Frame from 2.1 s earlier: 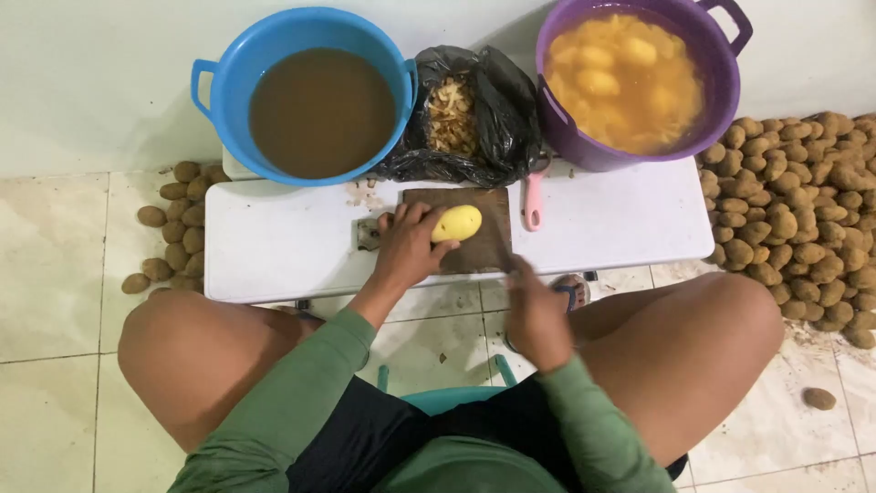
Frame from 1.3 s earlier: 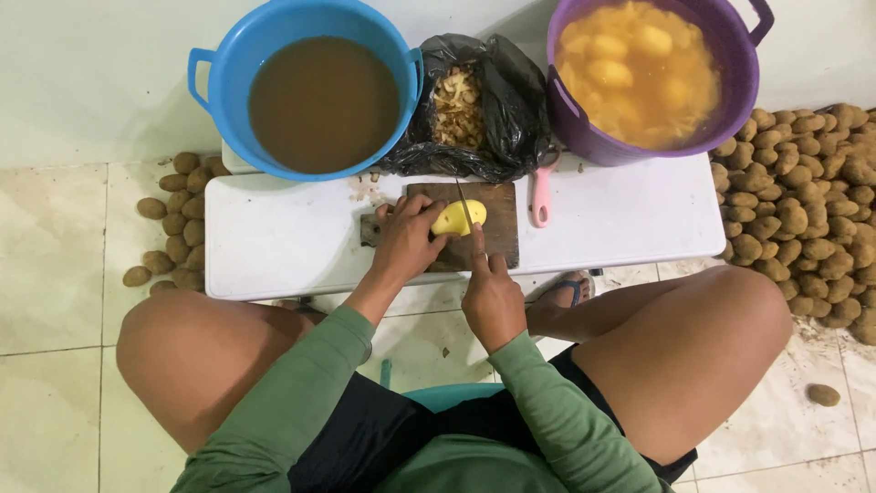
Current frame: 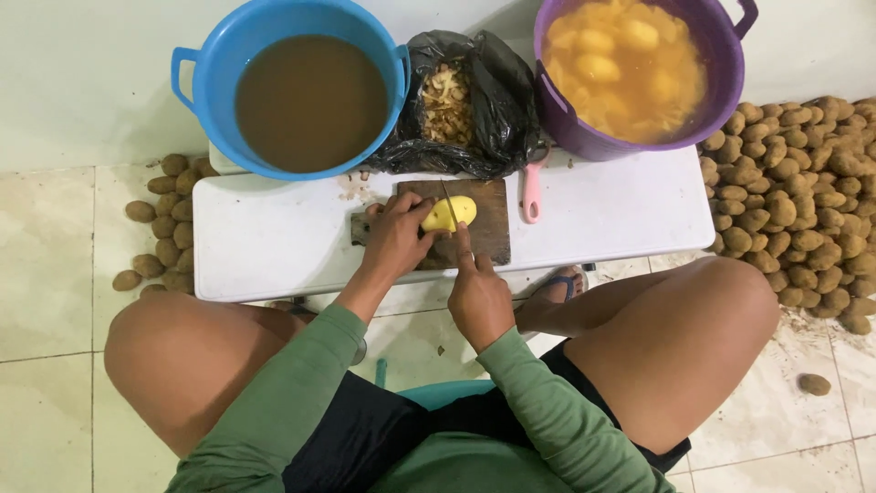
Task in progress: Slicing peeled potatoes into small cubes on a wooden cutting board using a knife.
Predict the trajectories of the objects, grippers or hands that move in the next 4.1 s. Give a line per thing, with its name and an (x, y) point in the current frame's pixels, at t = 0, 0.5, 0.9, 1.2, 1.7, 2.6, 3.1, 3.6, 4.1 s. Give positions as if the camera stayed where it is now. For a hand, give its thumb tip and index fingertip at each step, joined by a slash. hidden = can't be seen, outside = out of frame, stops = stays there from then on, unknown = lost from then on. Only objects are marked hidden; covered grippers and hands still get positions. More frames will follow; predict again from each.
left hand: (438, 229)/(433, 203) (435, 231)/(433, 203) (435, 230)/(433, 202) (434, 230)/(433, 204) (435, 229)/(432, 203) (428, 236)/(450, 183) (423, 232)/(442, 171) (431, 238)/(450, 195) (434, 235)/(447, 193)

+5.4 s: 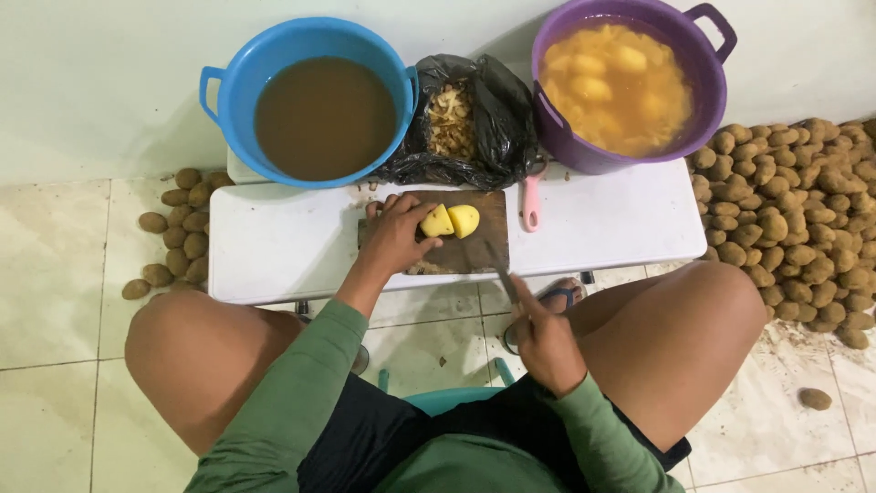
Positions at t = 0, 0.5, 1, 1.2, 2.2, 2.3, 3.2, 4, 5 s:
kitchen knife: (504, 274) (496, 251) (502, 250) (505, 249) (437, 231) (436, 231) (437, 235) (439, 238) (458, 273)
peeled potato: (437, 220) (419, 220) (423, 218) (424, 219) (428, 223) (428, 223) (431, 221) (432, 223) (440, 225)
left hand: (437, 244)/(433, 207) (414, 234)/(424, 209) (416, 230)/(429, 194) (419, 229)/(422, 201) (404, 207)/(424, 192) (403, 209)/(424, 192) (415, 228)/(428, 202) (418, 231)/(439, 212) (447, 229)/(443, 211)
right hand: (524, 324)/(515, 279) (507, 288)/(506, 254) (509, 285)/(513, 255) (506, 281)/(512, 254) (452, 280)/(444, 233) (451, 281)/(443, 233) (452, 287)/(443, 238) (452, 291)/(442, 240) (483, 333)/(468, 285)

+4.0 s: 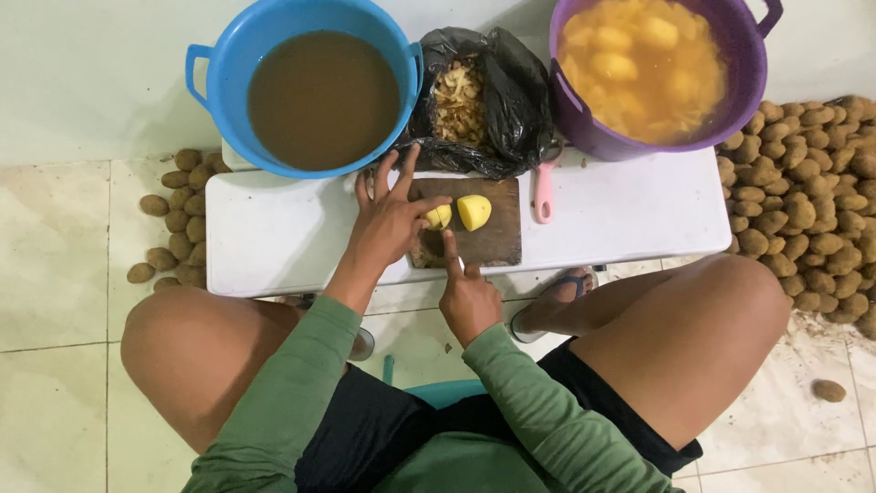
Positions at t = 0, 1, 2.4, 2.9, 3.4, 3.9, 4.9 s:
kitchen knife: (445, 230) (465, 268) (514, 236) (487, 217) (481, 219) (477, 221) (473, 223)
left hand: (423, 223)/(445, 203) (453, 221)/(450, 201) (477, 231)/(470, 201) (457, 210)/(465, 185) (448, 206)/(472, 186) (449, 209)/(470, 189) (455, 212)/(478, 183)
right hand: (458, 286)/(448, 233) (490, 331)/(475, 280) (526, 269)/(526, 224) (503, 268)/(497, 223) (493, 277)/(490, 224) (486, 281)/(484, 228) (482, 282)/(475, 229)

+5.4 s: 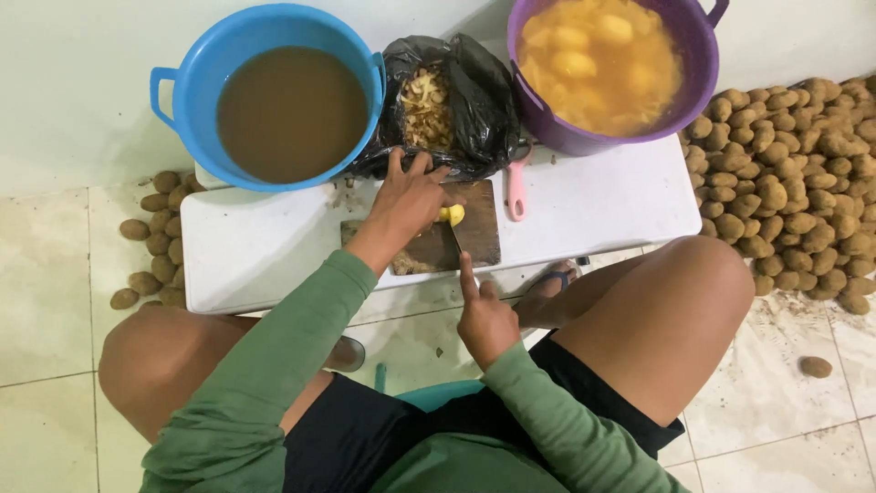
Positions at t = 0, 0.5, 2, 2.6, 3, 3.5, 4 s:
kitchen knife: (458, 244) (501, 255) (488, 234) (498, 237) (496, 238) (478, 237) (466, 223)
peeled potato: hidden (411, 218) (398, 197) stops
left hand: (430, 215)/(449, 209) (407, 239)/(411, 192) (407, 217)/(401, 168) (445, 228)/(449, 203) (464, 229)/(466, 211) (454, 222)/(453, 208) (451, 223)/(445, 217)
right hand: (478, 311)/(467, 256) (530, 300)/(518, 260) (497, 265)/(497, 230) (502, 262)/(505, 231) (500, 261)/(502, 229) (489, 274)/(488, 237) (481, 278)/(477, 233)

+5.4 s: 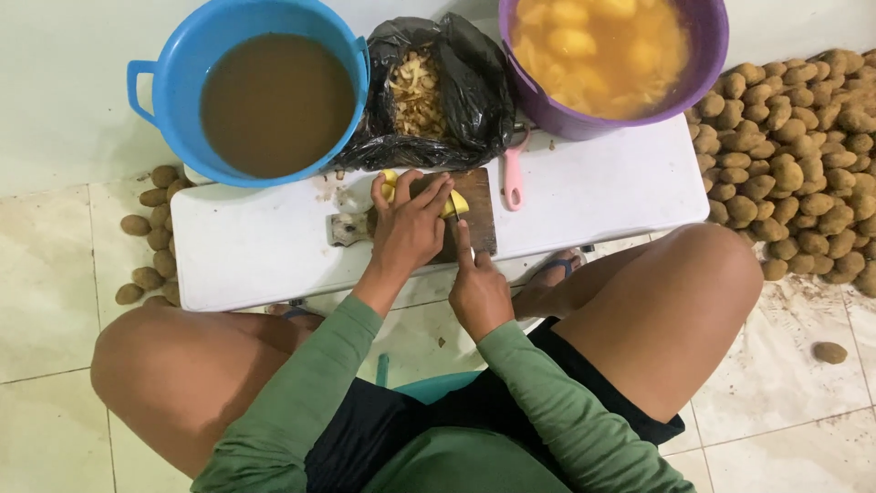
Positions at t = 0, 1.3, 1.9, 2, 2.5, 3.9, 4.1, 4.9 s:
kitchen knife: (457, 216) (469, 240) (496, 233) (488, 232) (466, 243) (469, 243) (447, 233) (439, 227)
peeled potato piece: (454, 204) (456, 210) (442, 187) stops
left hand: (432, 216)/(450, 183) (447, 228)/(450, 204) (445, 206)/(426, 177) (432, 219)/(412, 199) (442, 233)/(414, 204) (429, 226)/(419, 213) (426, 229)/(422, 214) (411, 230)/(430, 199)
right hand: (469, 276)/(464, 224) (493, 294)/(483, 247) (514, 273)/(506, 237) (506, 271)/(500, 231) (488, 285)/(482, 242) (491, 290)/(483, 250) (470, 284)/(457, 239) (454, 282)/(447, 233)

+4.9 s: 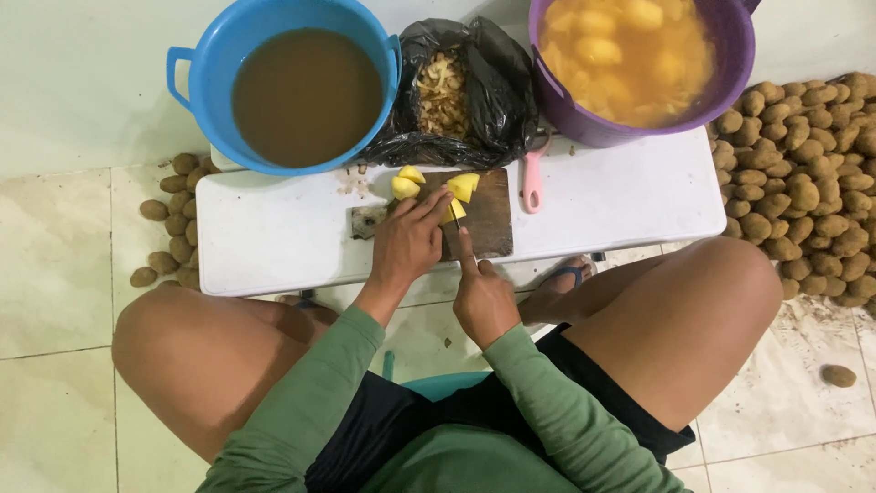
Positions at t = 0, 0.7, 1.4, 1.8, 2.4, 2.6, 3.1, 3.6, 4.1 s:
kitchen knife: (457, 225) (454, 223) (457, 227) (477, 268) (453, 243) (455, 241) (441, 233) (432, 228) (432, 228)
peeled potato: (404, 188) (404, 188) (404, 188) (404, 188) (401, 189) (415, 213) (417, 214) stops
left hand: (430, 226)/(451, 196) (435, 219)/(448, 195) (428, 222)/(459, 208) (429, 221)/(457, 204) (401, 198)/(390, 179) (414, 214)/(407, 205) (400, 224)/(408, 201) (409, 227)/(408, 208) (403, 225)/(421, 197)
right hand: (469, 280)/(465, 231) (465, 283)/(461, 230) (473, 282)/(462, 230) (512, 321)/(493, 276) (477, 292)/(464, 250) (483, 291)/(469, 250) (460, 286)/(450, 240) (451, 285)/(442, 236) (452, 289)/(439, 236)

